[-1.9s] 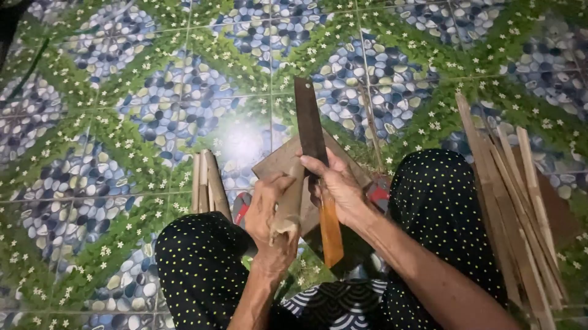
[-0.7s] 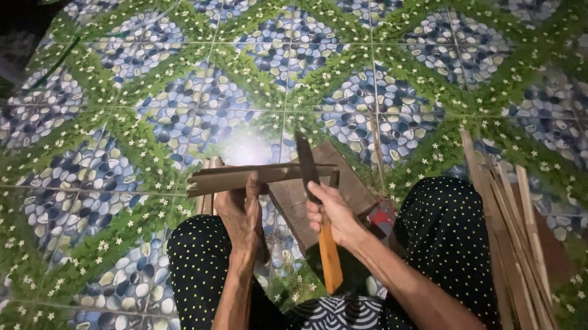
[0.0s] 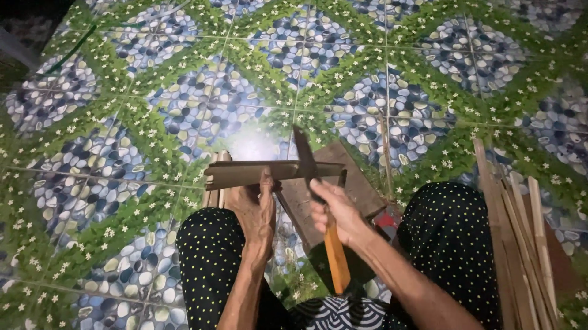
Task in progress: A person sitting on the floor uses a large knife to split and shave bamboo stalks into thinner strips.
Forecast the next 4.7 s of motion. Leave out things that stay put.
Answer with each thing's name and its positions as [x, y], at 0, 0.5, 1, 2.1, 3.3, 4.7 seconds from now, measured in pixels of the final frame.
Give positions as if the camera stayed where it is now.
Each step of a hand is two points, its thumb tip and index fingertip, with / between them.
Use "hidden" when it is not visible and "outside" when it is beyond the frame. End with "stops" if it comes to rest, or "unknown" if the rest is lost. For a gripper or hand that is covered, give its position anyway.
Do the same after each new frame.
large knife with orange handle: [320, 200] [311, 202] [317, 203] [314, 203] [320, 200] [342, 199]
left hand: [264, 168]/[267, 186] [268, 167]/[258, 178] [263, 169]/[252, 152] [259, 172]/[254, 157] [262, 171]/[251, 159] [266, 169]/[254, 168]
right hand: [311, 181]/[309, 192] [304, 186]/[305, 197] [308, 185]/[309, 196] [305, 188]/[308, 197] [310, 185]/[313, 197] [336, 182]/[335, 192]

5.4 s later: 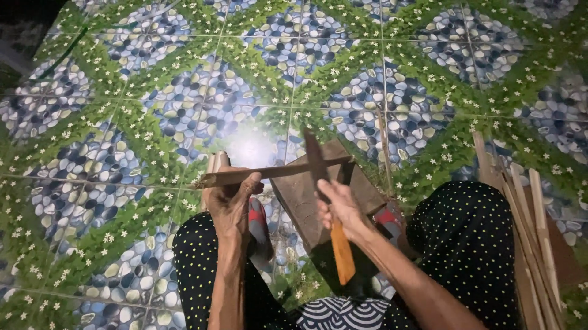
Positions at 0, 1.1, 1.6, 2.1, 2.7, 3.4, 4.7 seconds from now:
large knife with orange handle: [328, 198] [325, 192] [318, 199] [324, 193] [344, 191] [364, 191] [361, 193]
left hand: [263, 169]/[255, 169] [270, 172]/[263, 172] [272, 173]/[264, 173] [270, 173]/[263, 173] [276, 172]/[267, 168] [271, 174]/[263, 174] [278, 182]/[264, 168]
right hand: [319, 180]/[318, 192] [325, 202]/[324, 191] [321, 207]/[320, 199] [329, 214]/[325, 193] [339, 201]/[335, 187] [355, 199]/[358, 200] [352, 206]/[356, 205]

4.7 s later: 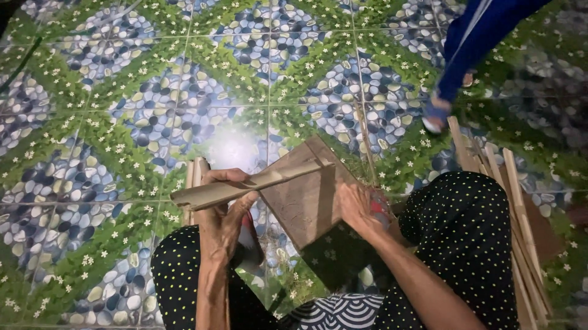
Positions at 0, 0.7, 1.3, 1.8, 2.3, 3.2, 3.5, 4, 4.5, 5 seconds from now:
large knife with orange handle: [345, 188] [350, 189] [344, 186] [327, 188] [333, 186] [346, 181] [341, 182] [306, 187] [310, 189] [288, 192]
left hand: [256, 190]/[241, 176] [250, 193]/[234, 180] [239, 180]/[230, 175] [234, 177]/[226, 168] [234, 178]/[228, 171] [241, 183]/[230, 169] [240, 177]/[229, 166] [242, 180]/[235, 179] [245, 177]/[238, 177] [242, 175]/[233, 167]
right hand: [337, 202]/[341, 201] [345, 192]/[345, 191] [337, 176]/[342, 170] [319, 197]/[321, 176] [326, 205]/[323, 186] [340, 164]/[341, 188] [337, 168]/[341, 165] [294, 172]/[301, 174] [298, 171]/[302, 178] [276, 176]/[283, 177]

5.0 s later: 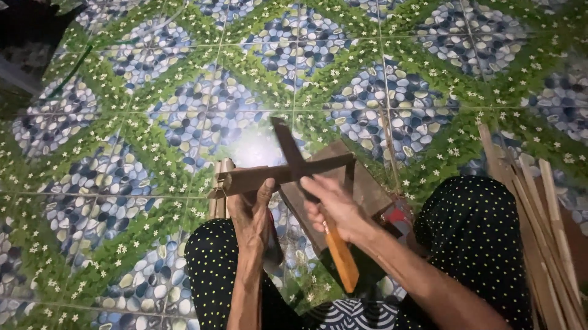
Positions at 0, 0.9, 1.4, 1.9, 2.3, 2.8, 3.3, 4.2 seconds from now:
large knife with orange handle: [312, 194] [348, 176] [330, 189] [363, 183] [352, 201] [351, 208] [351, 210] [333, 209]
split bamboo stalk: [283, 173] [338, 182] [278, 172] [239, 189] [256, 187] [255, 194] [256, 194] [261, 193]
left hand: [272, 175]/[264, 168] [355, 217]/[361, 205] [296, 176]/[298, 179] [288, 177]/[283, 174] [286, 187]/[283, 186] [285, 185]/[278, 184] [288, 187]/[282, 185] [291, 185]/[286, 184]
right hand: [302, 178]/[308, 180] [332, 174]/[325, 167] [303, 207]/[303, 175] [354, 167]/[362, 162] [347, 186]/[350, 187] [344, 190]/[344, 197] [343, 193]/[344, 200] [320, 190]/[325, 199]

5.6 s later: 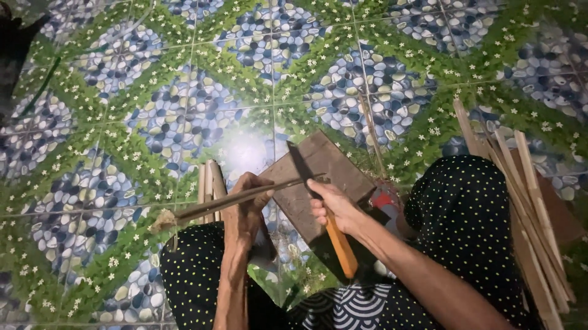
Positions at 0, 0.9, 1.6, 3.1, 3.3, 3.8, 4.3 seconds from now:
large knife with orange handle: [320, 202] [315, 205] [319, 205] [303, 207] [315, 203] [302, 210] [329, 204]
left hand: [276, 186]/[273, 182] [279, 187]/[274, 182] [279, 188]/[272, 185] [280, 181]/[270, 182] [279, 177]/[272, 181] [275, 179]/[267, 182] [268, 180]/[266, 169]
right hand: [307, 181]/[311, 194] [302, 185]/[307, 200] [308, 184]/[311, 198] [293, 189]/[298, 203] [303, 182]/[309, 194] [291, 192]/[296, 207] [319, 187]/[320, 194]

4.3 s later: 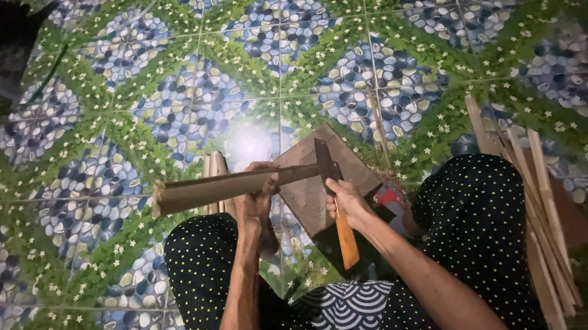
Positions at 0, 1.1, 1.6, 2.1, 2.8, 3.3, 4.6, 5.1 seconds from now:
large knife with orange handle: [336, 198] [324, 206] [310, 185] [200, 143] [253, 118] [335, 206] [329, 199] [327, 209]
split bamboo stalk: [246, 182] [233, 181] [229, 180] [237, 175] [235, 177] [231, 176] [232, 173] [239, 170]
left hand: [276, 171]/[274, 160] [243, 169]/[234, 165] [249, 172]/[246, 164] [251, 175]/[255, 167] [249, 171]/[252, 165] [241, 164]/[236, 161] [242, 167]/[229, 158] [242, 170]/[210, 150]
right hand: [327, 181]/[327, 188] [311, 187]/[315, 197] [293, 178]/[298, 177] [152, 152]/[165, 145] [219, 126]/[236, 140] [330, 194]/[328, 187] [320, 184]/[323, 196] [316, 188]/[317, 201]

